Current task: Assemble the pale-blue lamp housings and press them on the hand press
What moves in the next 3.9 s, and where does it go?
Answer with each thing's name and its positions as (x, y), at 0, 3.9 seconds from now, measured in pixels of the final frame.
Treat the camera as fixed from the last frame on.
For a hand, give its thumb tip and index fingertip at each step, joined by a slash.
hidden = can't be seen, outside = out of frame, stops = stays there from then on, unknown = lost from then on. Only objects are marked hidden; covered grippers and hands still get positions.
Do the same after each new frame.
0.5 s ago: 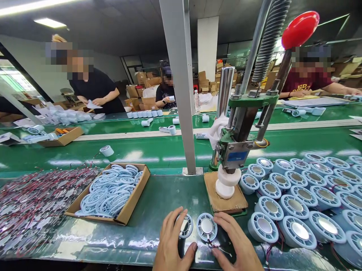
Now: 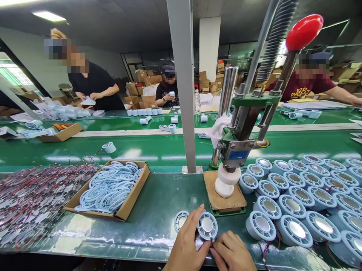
pale-blue lamp housing with wires: (207, 227) (193, 235)
left hand: (199, 242)/(203, 208) (166, 208)/(152, 188)
right hand: (217, 247)/(213, 251) (192, 248)/(186, 228)

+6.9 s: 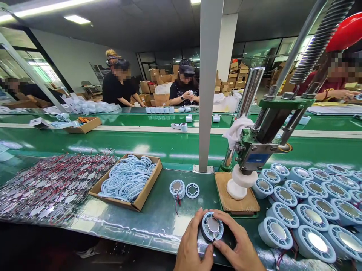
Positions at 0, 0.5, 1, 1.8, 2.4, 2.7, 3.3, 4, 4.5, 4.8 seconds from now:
pale-blue lamp housing with wires: (212, 227) (213, 224) (212, 225) (206, 218) (207, 218) (210, 219) (210, 220) (209, 219) (208, 220) (213, 226)
left hand: (207, 243)/(201, 212) (208, 233)/(202, 207) (208, 234)/(202, 209) (205, 229)/(198, 203) (204, 230)/(204, 204) (205, 233)/(204, 205) (206, 232)/(205, 204) (204, 231)/(203, 205) (196, 215)/(197, 196) (194, 198)/(199, 185)
right hand: (216, 240)/(213, 218) (215, 235)/(215, 214) (214, 236)/(212, 215) (219, 234)/(217, 227) (217, 237)/(214, 236) (219, 241)/(218, 245) (217, 241)/(215, 239) (218, 243)/(212, 239) (214, 237)/(215, 226) (215, 233)/(207, 215)

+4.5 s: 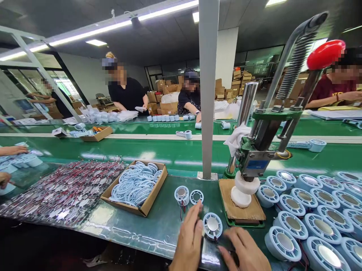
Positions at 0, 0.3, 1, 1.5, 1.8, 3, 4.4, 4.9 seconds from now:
pale-blue lamp housing with wires: (212, 226) (218, 232) (230, 233) (229, 234) (228, 233) (240, 189) (272, 231) (279, 235)
pale-blue slotted ring cover: (196, 197) (198, 194) (215, 218) (229, 231) (228, 231) (240, 186) (276, 231) (280, 233)
press lever with red knob: (305, 96) (305, 96) (305, 96) (305, 96) (305, 96) (318, 216) (307, 88) (307, 88)
left hand: (201, 219)/(201, 201) (199, 203)/(203, 191) (218, 226)/(211, 197) (228, 241)/(224, 210) (231, 239)/(222, 214) (247, 195)/(238, 171) unknown
right hand: (219, 243)/(219, 232) (220, 239)/(211, 220) (233, 246)/(234, 213) (237, 243)/(237, 212) (242, 248)/(230, 217) outside (287, 239)/(300, 217) outside

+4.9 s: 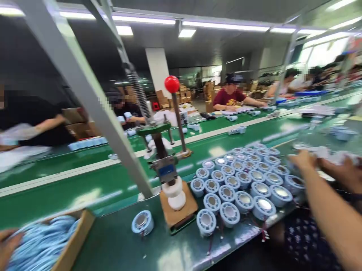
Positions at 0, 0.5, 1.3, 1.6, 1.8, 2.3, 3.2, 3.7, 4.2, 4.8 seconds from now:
pale-blue lamp housing with wires: (143, 223) (143, 223) outside outside outside outside (174, 212) (176, 212) (173, 211) (175, 214)
pale-blue slotted ring cover: hidden outside (161, 270) (163, 269) (163, 268) outside (175, 207) (177, 207) (174, 206) (176, 210)
press lever with red knob: (177, 113) (177, 113) (177, 113) (177, 113) (177, 113) (177, 113) (180, 123) (178, 123) (175, 123) (176, 117)
right hand: (289, 134)/(292, 139) (204, 223)/(196, 214) outside/(164, 247) outside/(166, 245) outside/(165, 246) outside/(163, 255) (184, 88)/(170, 101) unknown

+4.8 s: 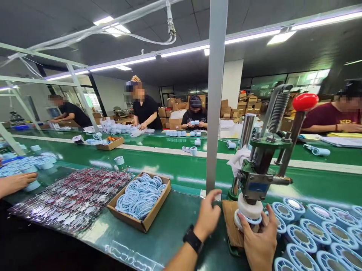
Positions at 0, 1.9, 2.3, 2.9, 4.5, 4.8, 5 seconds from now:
pale-blue lamp housing with wires: (248, 220) hidden hidden (264, 193) stops
pale-blue slotted ring cover: (248, 217) hidden hidden (265, 191) stops
white cloth: (238, 160) (238, 160) (238, 160) (238, 160) (224, 171) (216, 241) (211, 251)
left hand: (217, 207)/(222, 192) (202, 185)/(200, 183) (202, 184)/(201, 183) (202, 189)/(203, 189) (220, 170)/(218, 176) (218, 217)/(214, 214) (218, 225)/(214, 224)
right hand: (242, 211)/(266, 205) (260, 172)/(261, 168) (252, 184)/(256, 181) outside/(264, 243) unknown

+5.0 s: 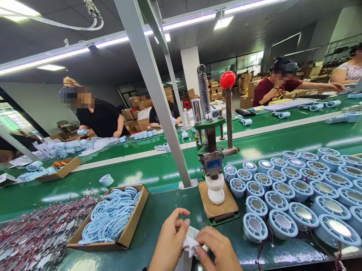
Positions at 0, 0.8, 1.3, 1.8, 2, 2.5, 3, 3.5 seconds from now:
white cloth: (188, 245) (212, 216) (221, 199) (219, 195) (218, 196) (219, 196) (220, 196) (220, 193)
left hand: (190, 218)/(190, 217) (195, 197)/(200, 198) (206, 185)/(205, 180) (214, 183)/(220, 180) (214, 182)/(218, 180) (210, 185)/(211, 178) (215, 197)/(218, 195) (214, 194)/(216, 194)
right hand: (197, 245)/(196, 251) (227, 199)/(224, 203) (239, 178)/(234, 172) (210, 240)/(201, 234) (210, 239)/(201, 233) (211, 239)/(202, 235) (212, 239)/(203, 235) (213, 243)/(202, 239)

